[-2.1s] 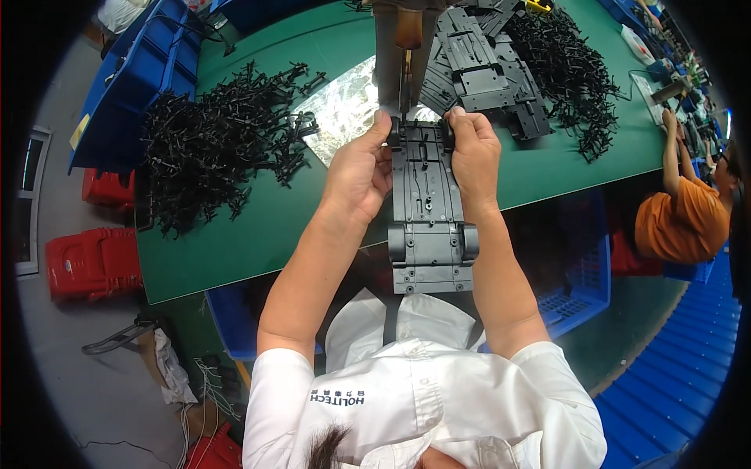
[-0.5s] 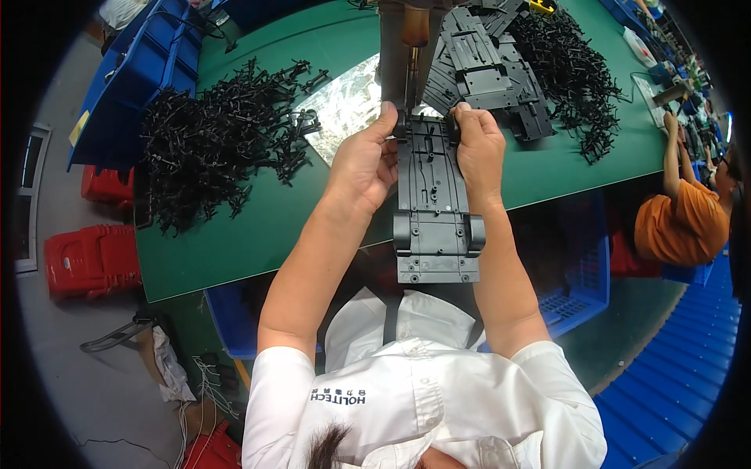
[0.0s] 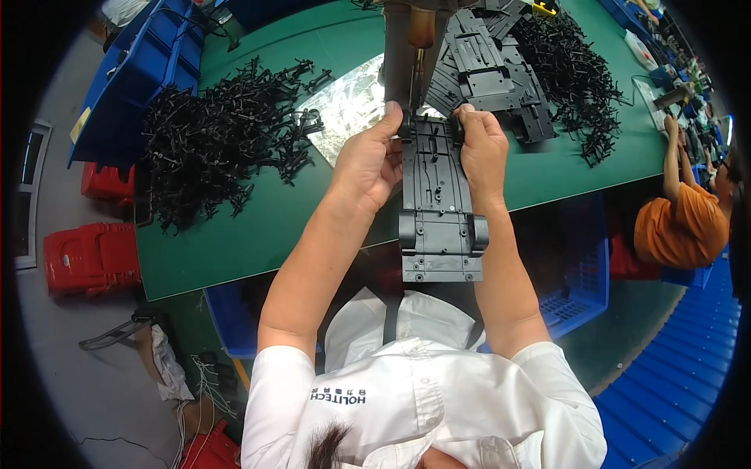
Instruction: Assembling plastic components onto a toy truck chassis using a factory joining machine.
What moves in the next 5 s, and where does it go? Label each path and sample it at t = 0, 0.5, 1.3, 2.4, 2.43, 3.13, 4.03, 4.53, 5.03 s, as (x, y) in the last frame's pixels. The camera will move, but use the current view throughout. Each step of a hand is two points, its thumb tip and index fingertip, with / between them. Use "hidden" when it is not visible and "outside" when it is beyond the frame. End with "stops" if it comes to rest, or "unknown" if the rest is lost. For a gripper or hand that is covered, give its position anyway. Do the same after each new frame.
black plastic toy truck chassis: (438, 188) (434, 186) (406, 206) (403, 206) (402, 206) (400, 201) (400, 192) stops
left hand: (395, 100)/(408, 116) (394, 101)/(406, 117) (360, 121)/(380, 135) (353, 120)/(373, 134) (353, 119)/(374, 134) (352, 113)/(376, 126) (356, 108)/(373, 119) stops
right hand: (466, 106)/(455, 115) (463, 106)/(454, 116) (436, 120)/(427, 121) (437, 119)/(428, 123) (437, 120)/(427, 121) (439, 116)/(430, 124) (436, 112)/(427, 113) stops

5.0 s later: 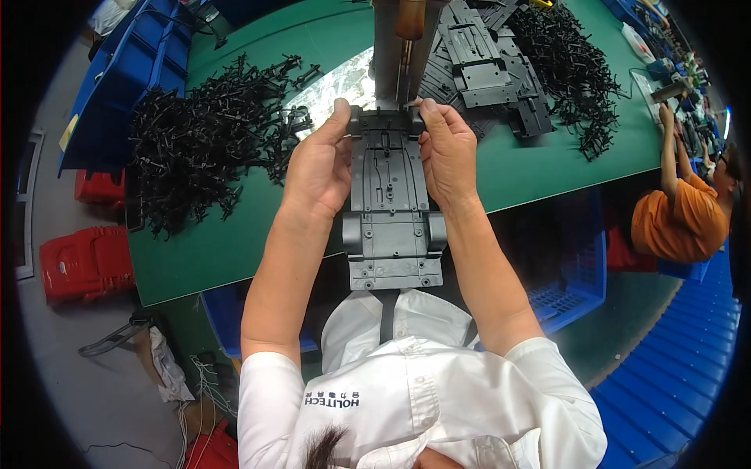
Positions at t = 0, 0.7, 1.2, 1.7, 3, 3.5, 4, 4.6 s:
black plastic toy truck chassis: (390, 188) (387, 187) (391, 206) (390, 221) (422, 178) (421, 176) (424, 174) (423, 169)
left hand: (344, 103)/(361, 113) (342, 104)/(360, 114) (346, 120)/(367, 134) (345, 134)/(367, 145) (387, 99)/(393, 112) (383, 90)/(393, 107) (384, 86)/(396, 104) (384, 83)/(395, 102)
right hand: (428, 103)/(421, 107) (426, 104)/(419, 106) (432, 117)/(421, 120) (430, 142)/(419, 132) (453, 111)/(446, 104) (457, 108)/(449, 101) (462, 106)/(454, 102) (461, 103)/(454, 100)

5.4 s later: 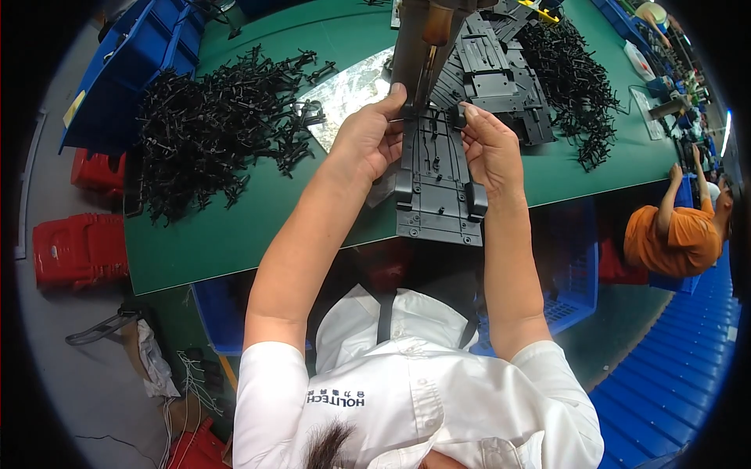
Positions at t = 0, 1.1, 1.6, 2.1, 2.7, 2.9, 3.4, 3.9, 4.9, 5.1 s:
black plastic toy truck chassis: (438, 166) (444, 162) (447, 158) (440, 169) (410, 181) (406, 177) (401, 169) (402, 165) (402, 160) (401, 158)
left hand: (402, 84)/(411, 102) (403, 84)/(412, 102) (406, 84)/(413, 101) (404, 89)/(413, 107) (379, 101)/(386, 118) (379, 99)/(381, 114) (368, 89)/(374, 102) (369, 87)/(373, 99) (371, 82)/(373, 98) (370, 80)/(373, 97)
right hand: (470, 108)/(463, 106) (469, 108)/(463, 107) (469, 107)/(463, 107) (467, 110)/(461, 109) (445, 118)/(438, 113) (443, 114)/(435, 110) (438, 110)/(430, 108) (439, 104)/(432, 104) stops

